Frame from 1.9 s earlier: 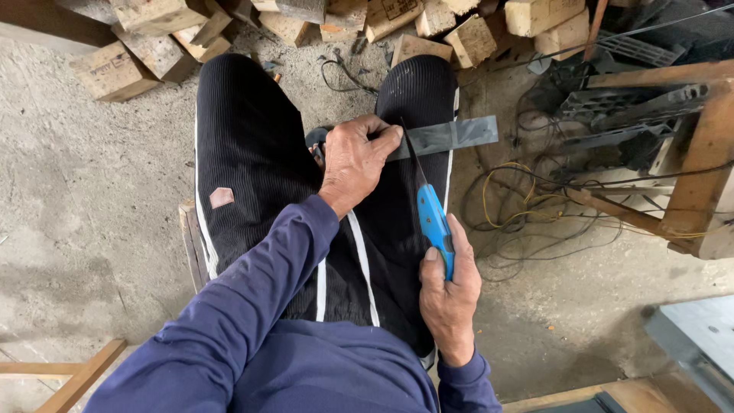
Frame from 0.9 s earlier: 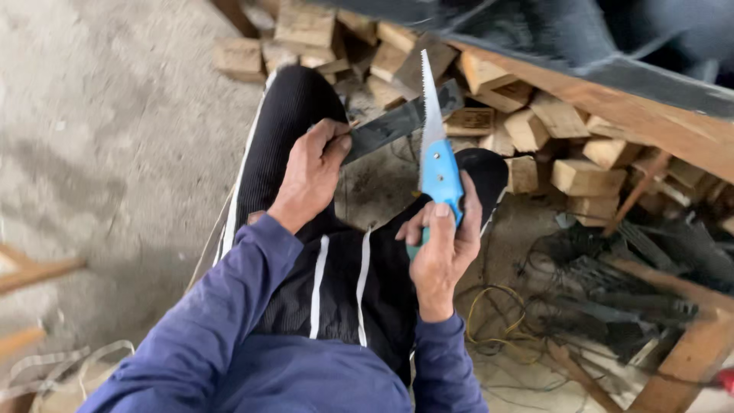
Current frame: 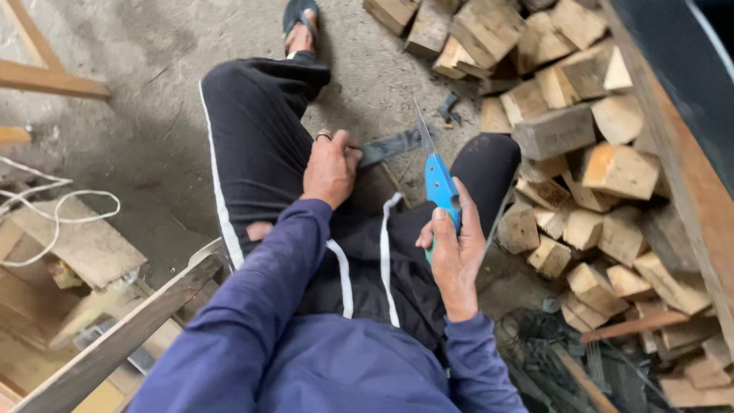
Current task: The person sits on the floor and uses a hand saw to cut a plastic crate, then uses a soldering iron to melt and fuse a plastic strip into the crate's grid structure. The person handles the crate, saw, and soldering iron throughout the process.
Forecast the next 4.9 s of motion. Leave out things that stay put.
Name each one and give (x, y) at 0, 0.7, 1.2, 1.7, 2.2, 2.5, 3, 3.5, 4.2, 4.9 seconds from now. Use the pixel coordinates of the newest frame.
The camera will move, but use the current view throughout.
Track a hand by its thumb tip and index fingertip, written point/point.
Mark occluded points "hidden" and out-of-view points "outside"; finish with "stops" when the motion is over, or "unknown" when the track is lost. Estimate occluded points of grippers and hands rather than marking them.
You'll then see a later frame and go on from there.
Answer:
blue-handled hand saw: (438, 178) (375, 164) (379, 162) (375, 169) (379, 174) (362, 159) (360, 146) (358, 147) (359, 163) (357, 159)
dark grey plastic strip: (388, 147) (378, 138) (368, 129) (371, 130) (371, 132) (370, 134) (371, 129) stops
left hand: (356, 151)/(350, 145) (351, 156)/(350, 138) (351, 153)/(343, 137) (350, 155)/(349, 139) (348, 156)/(347, 135) (346, 163)/(347, 138) (344, 152)/(343, 130) (342, 112)/(320, 98) (336, 116)/(317, 96) (332, 106)/(311, 82)
right hand: (438, 212)/(448, 184) (377, 194)/(387, 169) (386, 190)/(393, 168) (384, 196)/(388, 174) (389, 198)/(392, 176) (373, 178)/(374, 156) (367, 168)/(372, 147) (363, 172)/(369, 147) (368, 188)/(371, 162) (365, 179)/(366, 150)

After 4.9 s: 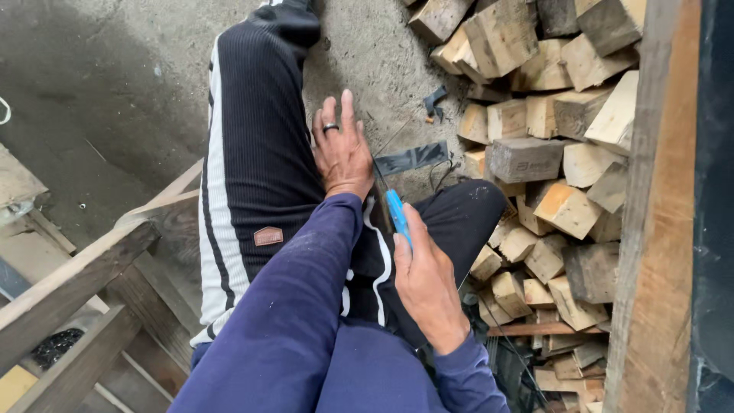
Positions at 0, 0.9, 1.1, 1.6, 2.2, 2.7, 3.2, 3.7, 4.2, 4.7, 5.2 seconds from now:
blue-handled hand saw: (396, 206) (382, 190) (396, 209) (387, 186) (396, 203) (395, 219) (383, 209) (383, 189) (384, 199) (378, 188) (375, 168)
dark grey plastic strip: (399, 162) (394, 157) (401, 158) (397, 154) (396, 156) (391, 159) (389, 171) (391, 149) (388, 151) (385, 141) (393, 140)
left hand: (361, 122)/(348, 88) (360, 121)/(347, 87) (357, 122)/(348, 87) (354, 127)/(346, 92) (351, 130)/(345, 95) (349, 126)/(342, 96) (353, 126)/(344, 98) (391, 134)/(371, 137) (388, 144)/(369, 141) (379, 143)/(361, 144) (381, 138)/(363, 138)
right hand: (399, 232)/(409, 199) (387, 211)/(397, 183) (397, 242)/(406, 211) (393, 227)/(400, 198) (401, 243)/(406, 215) (399, 246)/(405, 218) (381, 231)/(390, 200) (382, 225)/(393, 194) (385, 235)/(395, 203) (378, 230)/(389, 200) (368, 201)/(378, 174)

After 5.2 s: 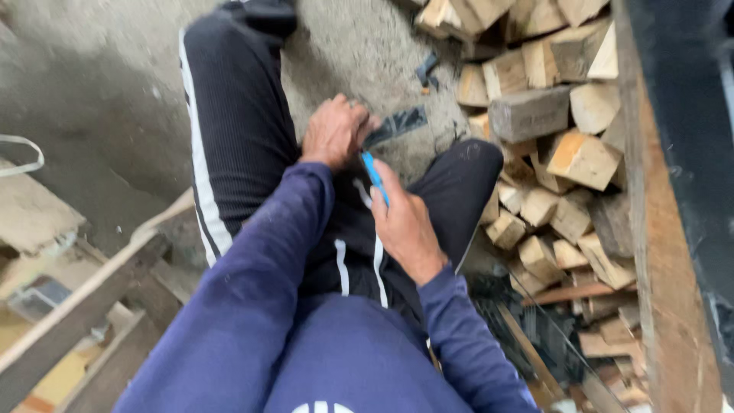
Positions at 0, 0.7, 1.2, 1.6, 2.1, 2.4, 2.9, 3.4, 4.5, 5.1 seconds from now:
blue-handled hand saw: (372, 168) (502, 269) outside outside outside outside outside outside hidden hidden
dark grey plastic strip: (390, 126) (460, 156) outside outside outside outside outside outside outside outside
left hand: (377, 128)/(359, 131) (435, 155)/(417, 153) outside outside outside outside outside outside outside outside
right hand: (373, 201)/(378, 171) (484, 303)/(510, 277) outside outside outside outside outside outside outside outside

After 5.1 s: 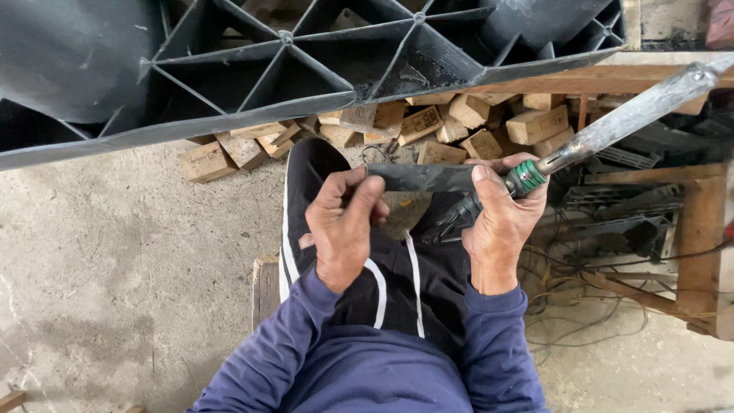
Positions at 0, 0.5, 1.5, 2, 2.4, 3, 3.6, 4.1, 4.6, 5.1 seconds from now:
dark grey plastic strip: (422, 178) (447, 206) (330, 161) (405, 37) (396, 25) (390, 42) (401, 45) stops
green-collared soldering iron: (534, 172) (563, 204) (508, 229) (482, 238) (476, 227) (453, 215) (454, 209) (450, 207) stops
left hand: (376, 183)/(374, 172) (379, 202)/(371, 199) (364, 155)/(335, 148) (409, 64)/(395, 36) (416, 44)/(392, 24) (401, 62)/(387, 37) (402, 66)/(388, 43) (402, 72)/(381, 47) (395, 69)/(382, 51) (400, 65)/(384, 44)
right hand: (479, 171)/(511, 161) (503, 195)/(538, 188) (472, 243)/(487, 218) (461, 260)/(458, 227) (466, 258)/(468, 227) (449, 236)/(449, 213) (447, 226)/(448, 211) (442, 228)/(438, 215) stops

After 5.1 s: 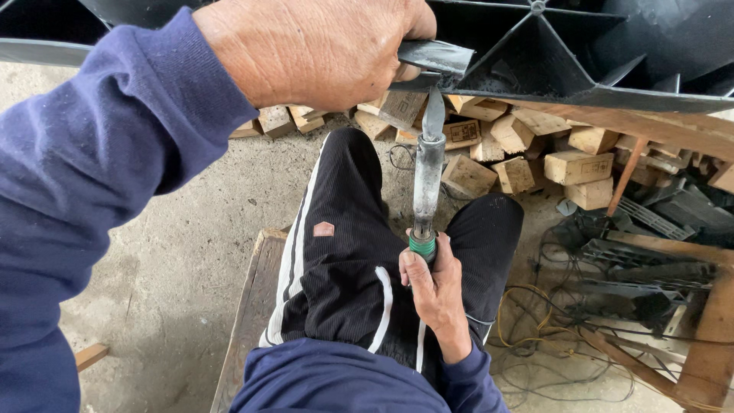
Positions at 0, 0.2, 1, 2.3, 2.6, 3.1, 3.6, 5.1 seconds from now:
dark grey plastic strip: (420, 54) (418, 49) (417, 59) (426, 64) (424, 61) (408, 65) (410, 73) (415, 83)
green-collared soldering iron: (422, 234) (428, 241) (418, 239) (412, 240) (415, 240) (422, 247) (416, 250) (401, 251)
left hand: (408, 75)/(398, 46) (410, 69)/(402, 40) (415, 94)/(403, 51) (420, 94)/(420, 64) (427, 96)/(426, 71) (407, 91)/(391, 60) (402, 99)/(391, 69) (395, 90)/(399, 70)
right hand: (409, 251)/(410, 237) (414, 253)/(416, 246) (405, 255)/(412, 252) (396, 257)/(406, 251) (400, 258)/(405, 255) (408, 262)/(416, 259) (403, 265)/(409, 264) (385, 268)/(392, 266)

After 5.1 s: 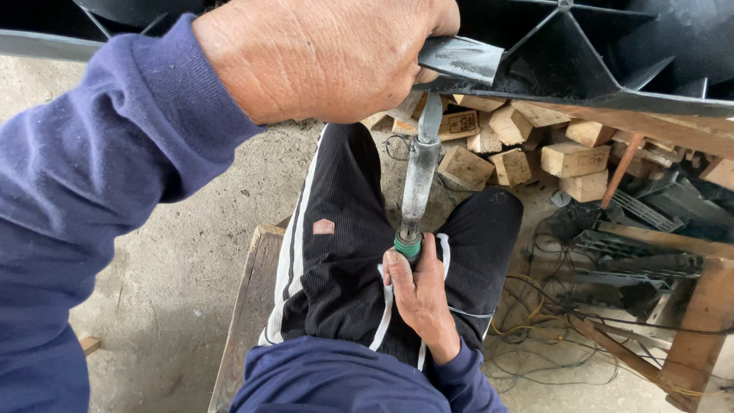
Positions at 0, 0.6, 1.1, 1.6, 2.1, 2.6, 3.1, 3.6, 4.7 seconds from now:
dark grey plastic strip: (447, 56) (443, 49) (442, 62) (442, 66) (439, 73) (434, 77) (429, 79) (426, 75) (449, 75)
green-collared soldering iron: (408, 235) (437, 242) (476, 232) (486, 227) (509, 217) (511, 217) (502, 226) (506, 223) (546, 216)
left hand: (423, 64)/(429, 40) (419, 53)/(423, 31) (408, 72)/(408, 55) (403, 75)/(408, 57) (404, 78)/(397, 60) (402, 88)/(398, 70) (397, 90)/(390, 70) (399, 79)/(391, 65) (421, 75)/(413, 62)
right hand: (391, 252)/(398, 249) (422, 258)/(434, 252) (464, 248)/(492, 228) (471, 243)/(507, 222) (495, 235)/(530, 209) (496, 235)/(529, 206) (490, 243)/(521, 217) (493, 240)/(525, 216) (531, 232)/(573, 199)

